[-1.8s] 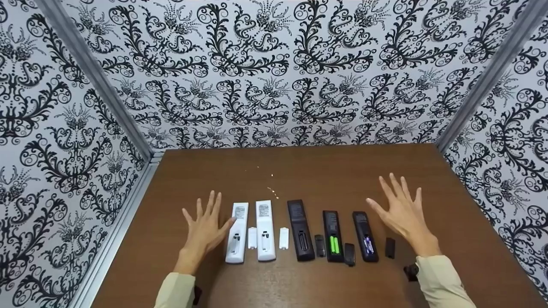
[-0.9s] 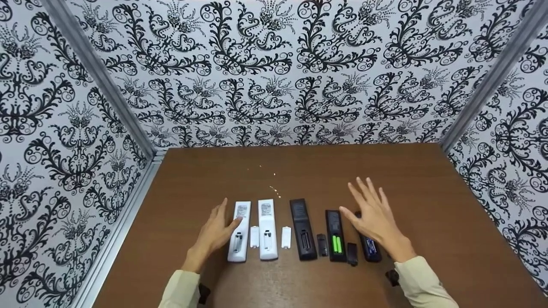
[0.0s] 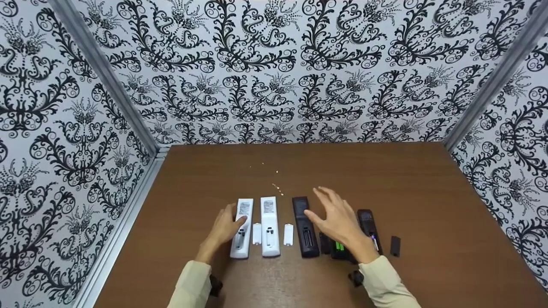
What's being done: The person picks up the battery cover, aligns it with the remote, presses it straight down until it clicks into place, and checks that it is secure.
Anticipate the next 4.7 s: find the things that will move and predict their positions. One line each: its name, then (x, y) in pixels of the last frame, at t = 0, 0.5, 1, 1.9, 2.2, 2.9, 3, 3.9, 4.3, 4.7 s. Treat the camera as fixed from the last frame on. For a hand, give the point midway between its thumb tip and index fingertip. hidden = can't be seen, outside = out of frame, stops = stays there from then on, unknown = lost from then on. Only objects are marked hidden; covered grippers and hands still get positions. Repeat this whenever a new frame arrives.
white battery cover: (257, 234) (257, 234) (257, 234) (257, 234) (257, 234) (257, 234) (257, 234) (254, 235) (253, 232) (252, 223)
right hand: (312, 203) (295, 209) (283, 219) (267, 225) (263, 229) (258, 231) (257, 232) (258, 246) (257, 241) (256, 225)

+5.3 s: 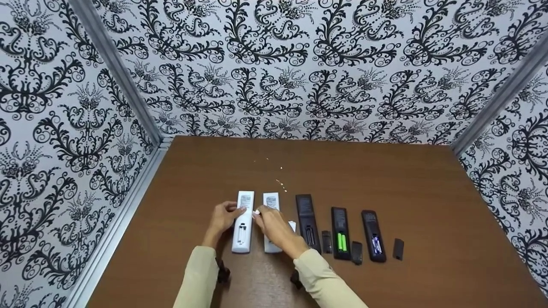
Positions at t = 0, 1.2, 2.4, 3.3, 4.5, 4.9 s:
white battery cover: (256, 213) (244, 234) stops
right hand: (257, 217) (243, 224) (241, 225) (241, 225) (248, 222) (248, 222)

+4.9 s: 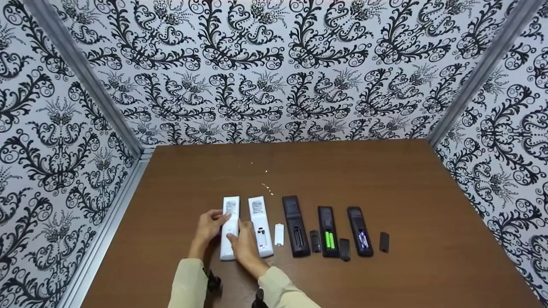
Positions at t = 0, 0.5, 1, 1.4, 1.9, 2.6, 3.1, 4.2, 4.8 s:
left hand: (228, 216) (228, 216) (230, 217) (230, 218) (229, 219) (226, 216) (240, 212) (262, 217) (260, 215)
right hand: (236, 228) (236, 227) (237, 228) (236, 228) (236, 230) (240, 237) (254, 234) (277, 243) (278, 247)

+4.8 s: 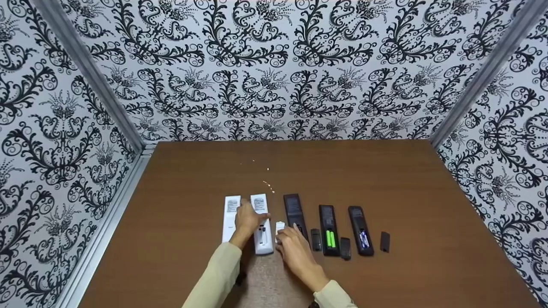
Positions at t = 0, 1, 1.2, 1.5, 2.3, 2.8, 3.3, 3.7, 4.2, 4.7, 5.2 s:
white battery cover: (279, 228) (277, 227) (276, 225) (276, 225) (276, 233) (269, 233) (262, 233) stops
right hand: (279, 245) (276, 240) (276, 238) (277, 238) (275, 229) (270, 226) (263, 225) (261, 226) stops

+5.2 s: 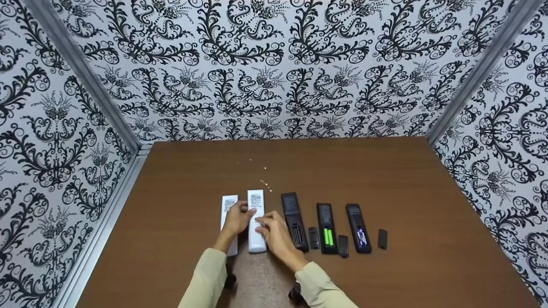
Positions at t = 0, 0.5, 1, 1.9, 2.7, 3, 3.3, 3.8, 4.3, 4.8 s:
right hand: (257, 226) (259, 225) (262, 224) (262, 225) (262, 225) (263, 225) (263, 225) (261, 226) (264, 229) (270, 230)

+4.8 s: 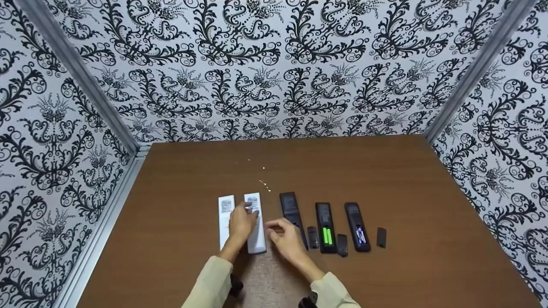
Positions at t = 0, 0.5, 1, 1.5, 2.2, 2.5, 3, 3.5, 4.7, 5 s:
left hand: (256, 210) (270, 209) (280, 207) (287, 210) (291, 211) (292, 212) (294, 214) (294, 212) stops
right hand: (269, 230) (284, 232) (300, 232) (309, 237) (312, 246) (313, 249) (312, 246) (311, 239) (307, 228) (304, 228)

